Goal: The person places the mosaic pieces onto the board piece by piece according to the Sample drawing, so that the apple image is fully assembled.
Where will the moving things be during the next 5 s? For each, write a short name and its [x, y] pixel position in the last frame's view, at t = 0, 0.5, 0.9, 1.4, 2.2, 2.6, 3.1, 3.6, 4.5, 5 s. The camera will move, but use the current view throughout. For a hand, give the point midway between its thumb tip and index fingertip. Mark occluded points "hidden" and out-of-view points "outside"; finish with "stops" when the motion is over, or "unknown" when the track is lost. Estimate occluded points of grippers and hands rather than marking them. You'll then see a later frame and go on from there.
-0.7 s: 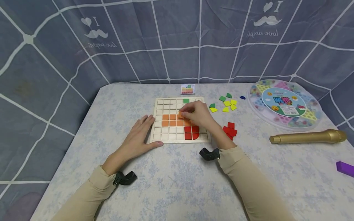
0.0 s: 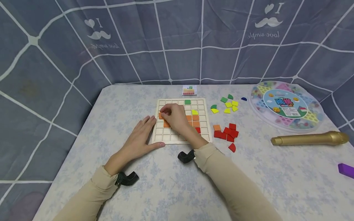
orange square tile: [217, 128] [217, 128] [217, 128] [217, 128] [217, 128] [217, 130] [217, 132] [215, 128] [163, 121] [160, 125]
right hand: [159, 113] [158, 120] [162, 124] [185, 124] [212, 127] [213, 130] [214, 132] [210, 129] [161, 118] [157, 123]

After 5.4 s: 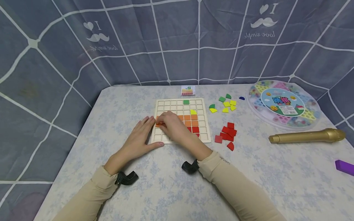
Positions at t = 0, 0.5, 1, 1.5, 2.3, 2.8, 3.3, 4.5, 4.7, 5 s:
red square tile: [218, 139] [218, 139] [218, 139] [218, 139] [223, 133] [213, 126] [184, 128] [181, 130] stops
right hand: [155, 125] [156, 128] [182, 126] [210, 130] [220, 135] [209, 128] [181, 129] [213, 126] [223, 129] [227, 132]

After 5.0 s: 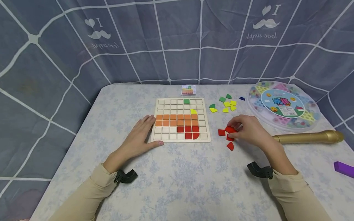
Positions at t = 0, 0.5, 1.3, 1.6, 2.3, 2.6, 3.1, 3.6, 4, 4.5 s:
red square tile: [231, 130] [230, 129] [222, 127] [200, 128] [181, 135] stops
red square tile: [221, 133] [221, 133] [221, 133] [221, 133] [221, 133] [221, 132] [221, 131] [218, 130] [205, 129] [194, 131]
right hand: [227, 132] [229, 132] [218, 128] [196, 130] [177, 137] [187, 132] [215, 131] [216, 131] [202, 131] [191, 134]

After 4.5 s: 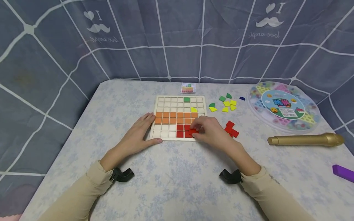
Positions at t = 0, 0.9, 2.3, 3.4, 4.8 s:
red square tile: [193, 130] [172, 127] stops
red square tile: [230, 125] [230, 125] [229, 125] [196, 122] [172, 134]
right hand: [190, 133] [170, 130] [227, 125] [195, 122] [168, 132]

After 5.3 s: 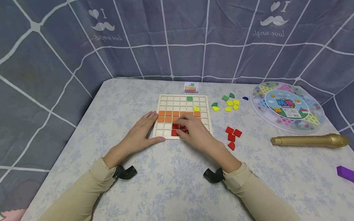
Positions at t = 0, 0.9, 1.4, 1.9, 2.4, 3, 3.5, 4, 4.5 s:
red square tile: [238, 133] [238, 132] [238, 132] [232, 127] [195, 123] [170, 125] stops
right hand: [173, 128] [226, 128] [233, 131] [227, 127] [190, 123] [165, 127] [165, 127] [173, 131] [205, 129]

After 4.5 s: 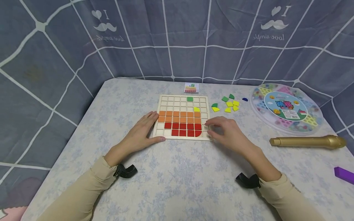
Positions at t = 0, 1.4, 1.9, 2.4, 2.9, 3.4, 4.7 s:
red square tile: hidden [200, 127] [177, 130] [168, 132] stops
right hand: [205, 129] [195, 126] [172, 131] [163, 134] [164, 135] [183, 133] [230, 140]

